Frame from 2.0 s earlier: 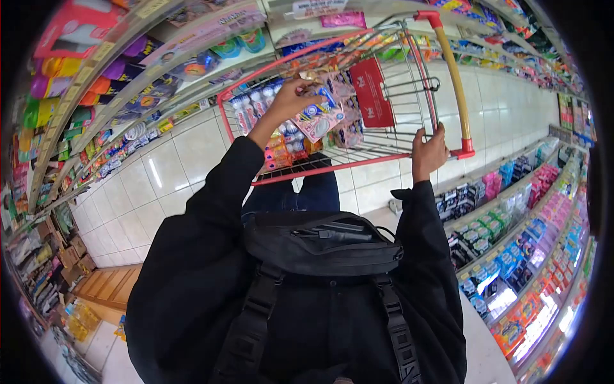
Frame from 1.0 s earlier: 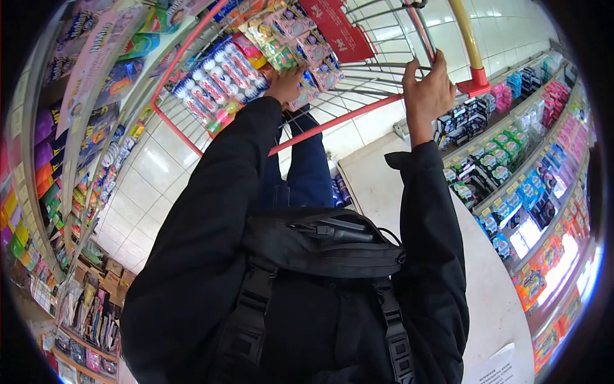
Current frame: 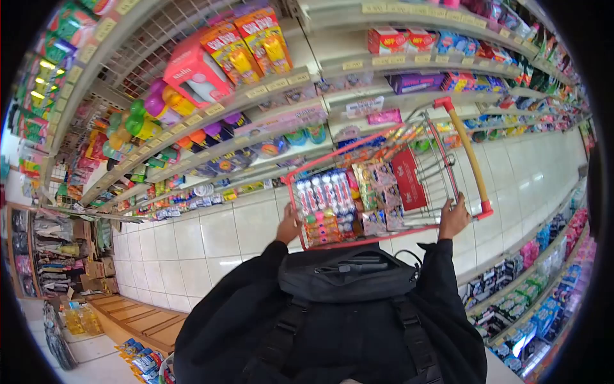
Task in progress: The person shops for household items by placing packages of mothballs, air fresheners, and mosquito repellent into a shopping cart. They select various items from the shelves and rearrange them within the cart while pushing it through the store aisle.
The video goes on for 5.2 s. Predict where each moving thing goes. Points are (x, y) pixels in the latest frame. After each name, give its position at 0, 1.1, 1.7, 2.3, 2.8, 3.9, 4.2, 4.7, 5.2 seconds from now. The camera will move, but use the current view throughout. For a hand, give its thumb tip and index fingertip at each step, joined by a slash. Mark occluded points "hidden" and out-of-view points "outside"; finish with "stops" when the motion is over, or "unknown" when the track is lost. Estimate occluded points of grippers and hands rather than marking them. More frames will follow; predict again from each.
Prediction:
red wire shopping cart: (384, 187) (383, 188) (384, 188) (400, 186) (417, 188) (413, 184) (410, 181) (397, 186) (393, 184)
red and white HIT box: (387, 40) (387, 40) (387, 40) (387, 40) (386, 41) (387, 156) (370, 193) (374, 200) (372, 201)
left hand: (301, 219)/(299, 209) (293, 216)/(287, 216) (297, 214)/(298, 210) (392, 57)/(373, 29) (389, 55)/(376, 33) (390, 144)/(382, 136) (374, 185)/(370, 179) (375, 199)/(374, 188) (377, 199)/(374, 187)

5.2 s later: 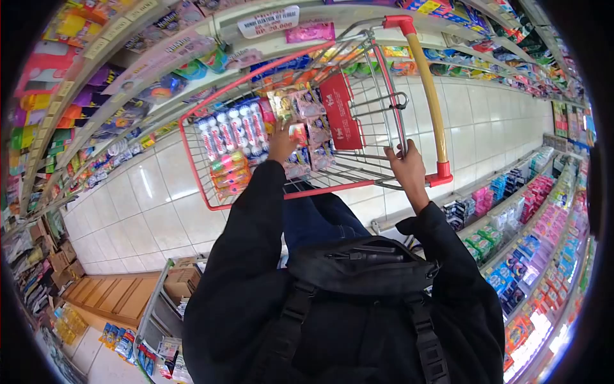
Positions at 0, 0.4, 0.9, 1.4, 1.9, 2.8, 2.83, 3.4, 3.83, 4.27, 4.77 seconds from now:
red wire shopping cart: (312, 125) (313, 122) (317, 123) (301, 122) (293, 113) (288, 125) (287, 124) (304, 126) (295, 125) (292, 129) (295, 131)
orange One Push Vape pack: (91, 8) (91, 8) (91, 8) (91, 8) (91, 8) hidden hidden (312, 97) (299, 104) (313, 118) (329, 143)
left hand: (297, 137)/(293, 122) (218, 376)/(225, 353) unknown
right hand: (387, 149)/(402, 150) (389, 149)/(401, 148) (387, 146)/(399, 145) (390, 142)/(398, 144) (143, 58)/(136, 13) unknown

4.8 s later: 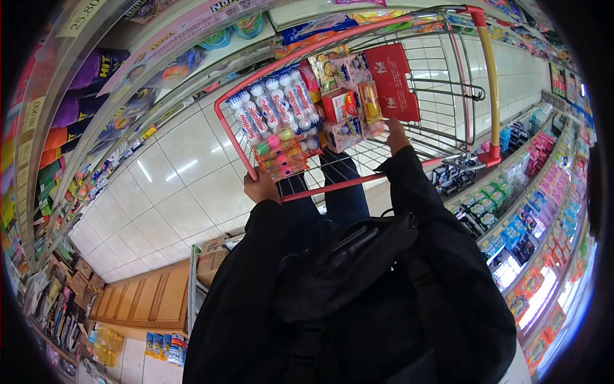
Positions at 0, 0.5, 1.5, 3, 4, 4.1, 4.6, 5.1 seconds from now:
red wire shopping cart: (357, 104) (353, 107) (354, 101) (354, 100) (358, 113) (360, 118) (359, 103) (358, 104)
purple One Push Vape pack: hidden hidden hidden hidden (400, 47) (400, 55) (388, 98) (373, 116)
right hand: (385, 122)/(388, 120) (373, 112)/(379, 108) (366, 150)/(363, 128) unknown

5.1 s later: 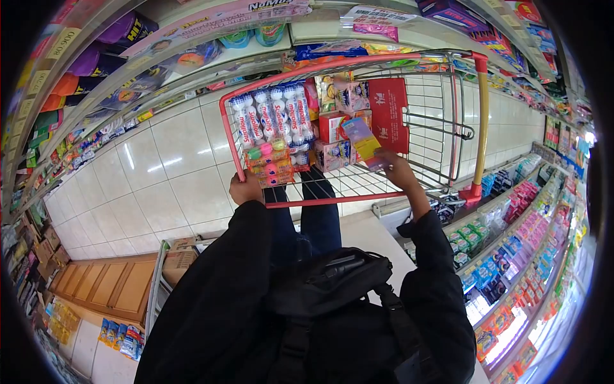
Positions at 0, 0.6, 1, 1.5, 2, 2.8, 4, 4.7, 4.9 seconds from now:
red wire shopping cart: (353, 128) (353, 127) (353, 128) (353, 129) (353, 129) (350, 130) (349, 131) (366, 132) (371, 136)
purple One Push Vape pack: (365, 142) (353, 133) (352, 131) (361, 128) (360, 129) (350, 97) (340, 80) hidden hidden
right hand: (387, 167)/(377, 154) (346, 153)/(365, 130) (341, 145)/(364, 122) (343, 143)/(367, 125) (344, 142)/(368, 127) (354, 87)/(354, 86) (336, 83)/(341, 75) (471, 172)/(474, 179) (474, 174)/(477, 178)

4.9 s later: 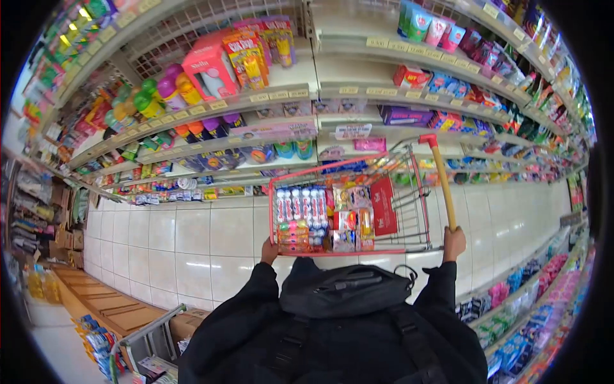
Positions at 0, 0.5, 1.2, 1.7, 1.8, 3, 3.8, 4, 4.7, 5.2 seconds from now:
red wire shopping cart: (357, 209) (360, 212) (355, 209) (359, 219) (358, 217) (353, 219) stops
orange One Push Vape pack: (247, 60) (247, 60) (248, 56) (232, 48) (225, 46) (314, 225) (324, 237) (324, 237) (324, 236) (321, 232)
left hand: (278, 241)/(275, 233) (280, 247)/(269, 241) (229, 40)/(222, 25) (223, 38)/(221, 31) (225, 38)/(219, 34) (314, 218)/(319, 211) (322, 247)/(325, 235) (326, 250)/(333, 228) (330, 228)/(331, 211) (325, 210)/(329, 207)

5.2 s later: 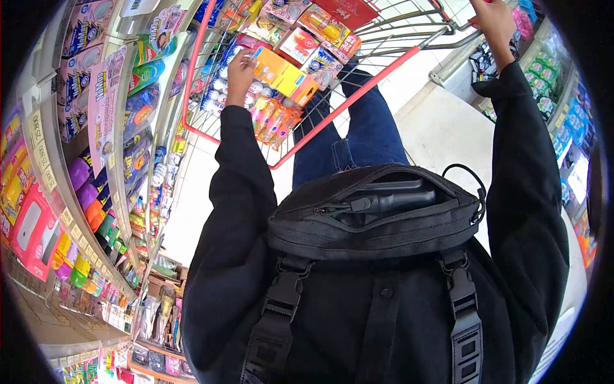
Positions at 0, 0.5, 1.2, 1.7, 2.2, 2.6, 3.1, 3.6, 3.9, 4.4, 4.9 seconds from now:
red wire shopping cart: (307, 50) (304, 48) (304, 45) (302, 42) (299, 43) (308, 42) (304, 45) (301, 45) (301, 42) (286, 39) (273, 38)
orange One Push Vape pack: (282, 76) (265, 104) (276, 99) (280, 77) (278, 78) (291, 73) stops
left hand: (257, 61)/(256, 53) (275, 85)/(281, 82) (277, 80)/(271, 64) (264, 67)/(252, 60) (303, 76)/(311, 69) (300, 79)/(295, 59) (313, 74)/(288, 44) (315, 87)/(315, 77) (301, 99)/(307, 90) (208, 158)/(207, 149) (51, 244)/(40, 246)

